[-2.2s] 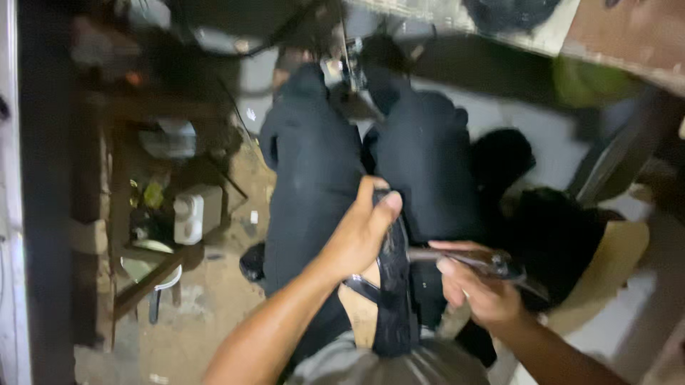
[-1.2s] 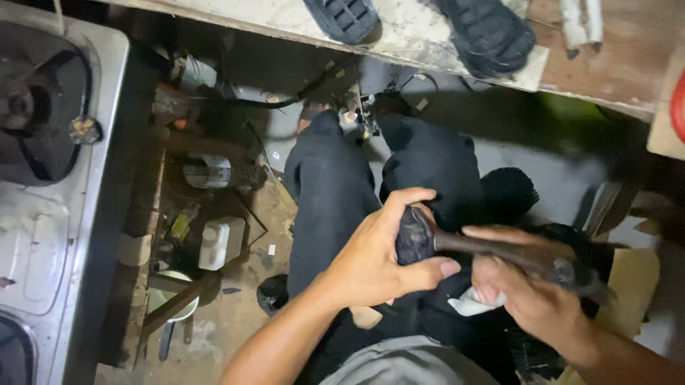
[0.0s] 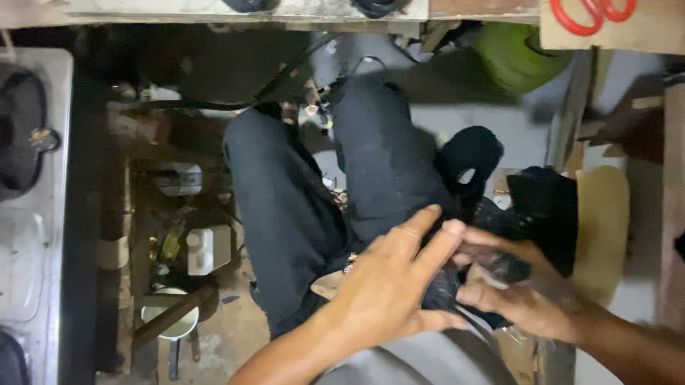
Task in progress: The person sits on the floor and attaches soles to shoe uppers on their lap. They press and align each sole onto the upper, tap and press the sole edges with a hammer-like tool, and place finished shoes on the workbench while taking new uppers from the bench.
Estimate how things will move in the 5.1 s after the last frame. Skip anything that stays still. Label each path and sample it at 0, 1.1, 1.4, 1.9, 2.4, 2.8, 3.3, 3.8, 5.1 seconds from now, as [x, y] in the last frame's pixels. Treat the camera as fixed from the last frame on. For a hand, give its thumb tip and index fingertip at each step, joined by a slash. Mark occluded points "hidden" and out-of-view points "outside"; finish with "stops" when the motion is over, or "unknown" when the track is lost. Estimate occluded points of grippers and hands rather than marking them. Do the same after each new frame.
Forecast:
black lace shoe with sole and gold buckle: [433, 291] [354, 203] [357, 212] [359, 223] [354, 235] [368, 240] [367, 234] [371, 234] [366, 262]
cobbler's hammer with white-wrapped handle: [514, 278] [462, 274] [454, 236] [449, 226] [469, 238] [457, 233] [460, 212] [465, 192] [490, 244]
left hand: [458, 329]/[453, 223] [338, 213]/[383, 218] [341, 223]/[388, 230] [341, 237]/[389, 242] [319, 213]/[335, 172] [342, 184]/[354, 175] [350, 173]/[360, 179] [357, 173]/[357, 188] [363, 242]/[356, 241]
right hand: [470, 289]/[459, 240] [414, 271]/[415, 255] [417, 237]/[418, 244] [411, 229]/[407, 219] [447, 241]/[426, 239] [426, 228]/[414, 238] [421, 215]/[402, 209] [415, 210]/[403, 207] [435, 267]/[417, 245]

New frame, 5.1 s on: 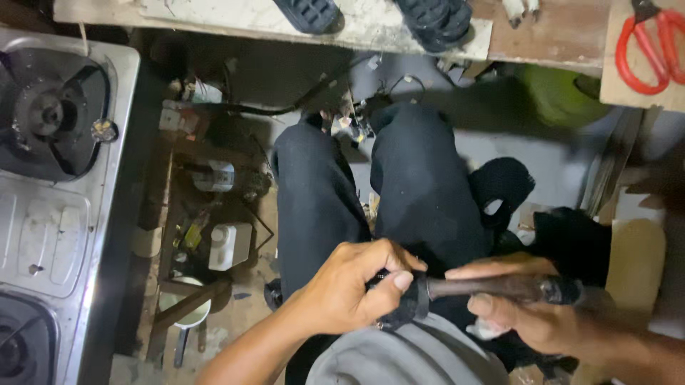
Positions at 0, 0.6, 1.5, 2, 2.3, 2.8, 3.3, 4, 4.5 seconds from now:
black lace shoe with sole and gold buckle: [405, 299] [401, 293] [387, 238] [392, 251] [393, 250] [390, 245] [393, 238] [368, 208] [381, 180]
cobbler's hammer with white-wrapped handle: [527, 294] [471, 292] [498, 317] [496, 289] [485, 266] [485, 271] [487, 253] [426, 274] [557, 343]
left hand: [403, 279]/[395, 276] [366, 281]/[373, 267] [377, 250]/[402, 247] [379, 271]/[398, 269] [384, 274]/[402, 271] [381, 262]/[408, 263] [380, 255]/[415, 255] [334, 253]/[320, 203] [329, 186]/[323, 169]
right hand: [467, 309]/[448, 282] [413, 319]/[412, 227] [456, 312]/[450, 290] [458, 291]/[445, 281] [441, 283]/[432, 278] [448, 276]/[442, 270] [442, 249]/[448, 270] [425, 291]/[430, 267] [506, 337]/[495, 298]

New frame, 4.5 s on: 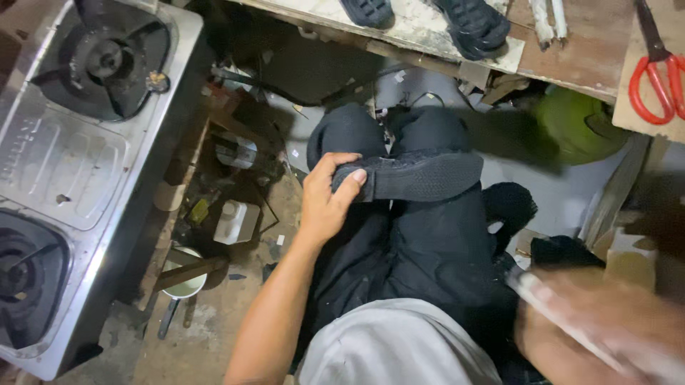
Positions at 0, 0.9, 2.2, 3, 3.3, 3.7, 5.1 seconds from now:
black lace shoe with sole and gold buckle: [407, 178] [410, 169] [411, 164] [420, 162] [420, 163] [420, 163] [413, 165]
cobbler's hammer with white-wrapped handle: [567, 326] [551, 316] [571, 294] [484, 225] [598, 278] [558, 250] [542, 260]
left hand: [358, 176]/[353, 160] [363, 152]/[360, 149] [362, 135]/[356, 148] [408, 205]/[429, 130] [407, 204]/[428, 130] [404, 201]/[425, 131] [404, 200]/[410, 126]
right hand: [519, 319]/[513, 283] [459, 276]/[463, 264] [464, 269]/[466, 258] [476, 257]/[488, 242] [533, 258]/[531, 248] [515, 249]/[524, 233] [500, 284]/[507, 260]

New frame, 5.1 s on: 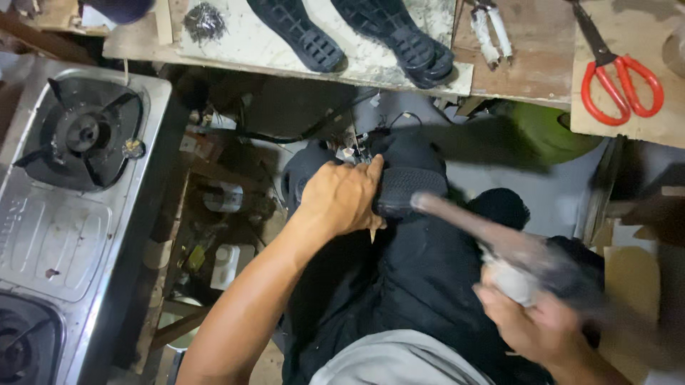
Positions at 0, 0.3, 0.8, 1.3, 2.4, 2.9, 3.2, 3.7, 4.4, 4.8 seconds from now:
black lace shoe with sole and gold buckle: [383, 190] [389, 209] [392, 213] [389, 211] [365, 190] [368, 182] [365, 185] [371, 265] [386, 255] [388, 259]
cobbler's hammer with white-wrapped handle: [516, 273] [469, 224] [500, 213] [504, 239] [386, 222] [403, 203] [395, 201] [464, 251] [456, 254] [475, 249]
left hand: [380, 226]/[375, 153] [378, 210]/[386, 166] [374, 214]/[385, 177] [373, 215]/[389, 171] [345, 219]/[330, 175] [343, 209]/[329, 170] [339, 207]/[330, 174] [367, 231]/[369, 203] [390, 213]/[383, 206] [388, 214]/[392, 206]
right hand: [479, 302]/[483, 276] [463, 256]/[471, 241] [483, 245]/[488, 232] [473, 263]/[479, 252] [407, 251]/[413, 225] [398, 235]/[411, 204] [409, 233]/[416, 212] [455, 234]/[449, 200] [430, 261]/[422, 247] [461, 253]/[442, 242]

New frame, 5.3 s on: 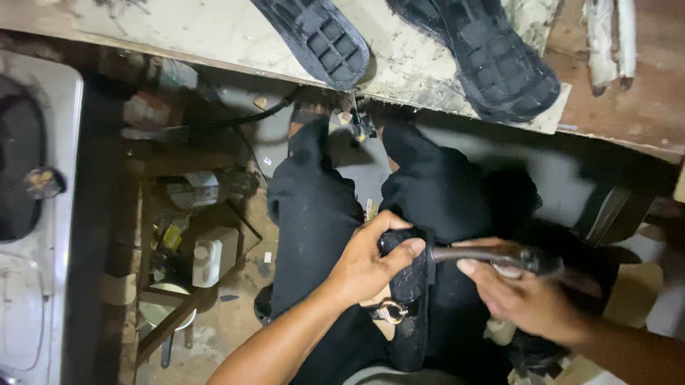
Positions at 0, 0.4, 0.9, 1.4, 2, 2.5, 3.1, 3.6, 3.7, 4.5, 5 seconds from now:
black lace shoe with sole and gold buckle: [407, 297] [406, 304] [408, 370] [448, 370] [426, 345] [418, 333] [401, 353] [506, 283] [569, 253] outside outside
cobbler's hammer with white-wrapped handle: [516, 276] [558, 256] [660, 80] [655, 128] stops
left hand: [419, 246]/[409, 236] [406, 248]/[412, 231] [401, 354]/[401, 279] [417, 346]/[408, 262] [366, 279]/[335, 219] [371, 312]/[311, 231] [405, 325]/[341, 254] [387, 299]/[380, 243] [372, 267]/[361, 227] [309, 230]/[316, 208] [337, 222]/[328, 217]
right hand: [470, 268]/[458, 256] [528, 247]/[522, 205] [636, 95]/[667, 40] [458, 350]/[451, 271] [470, 376]/[548, 362] [459, 352]/[492, 312] outside/[430, 369] [507, 353]/[564, 291] [551, 318]/[641, 255] outside outside

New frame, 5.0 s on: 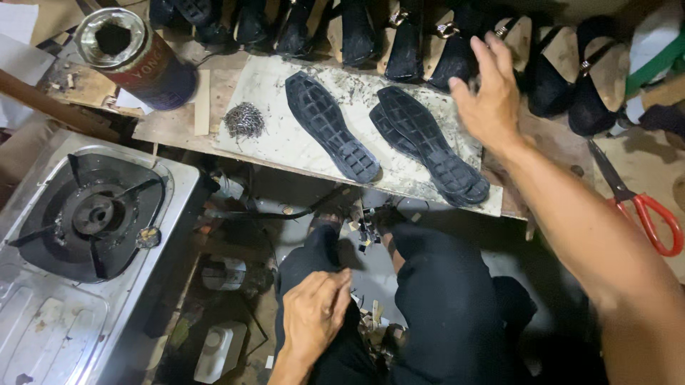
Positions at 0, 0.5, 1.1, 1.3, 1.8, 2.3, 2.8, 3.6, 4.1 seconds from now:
black shoe upper with bare tan underside: [455, 51] [465, 39] [370, 308] [397, 343] outside outside outside outside outside
black rubber sole with grid pattern: [430, 142] [430, 142] [430, 142] [415, 130] [429, 138] [478, 239] stops
left hand: [351, 286]/[345, 280] [352, 273]/[336, 284] [344, 294]/[336, 256] [372, 338]/[362, 289] outside/[367, 316] outside/[393, 320] outside/[405, 326] [383, 359]/[411, 326] [399, 363]/[407, 338]
right hand: [451, 74]/[480, 24] [466, 16]/[478, 7] [418, 314]/[399, 281] [418, 176]/[421, 148] [432, 145]/[441, 118] [428, 352]/[400, 359] [423, 371]/[408, 353] [430, 383]/[411, 332] [422, 379]/[412, 344]

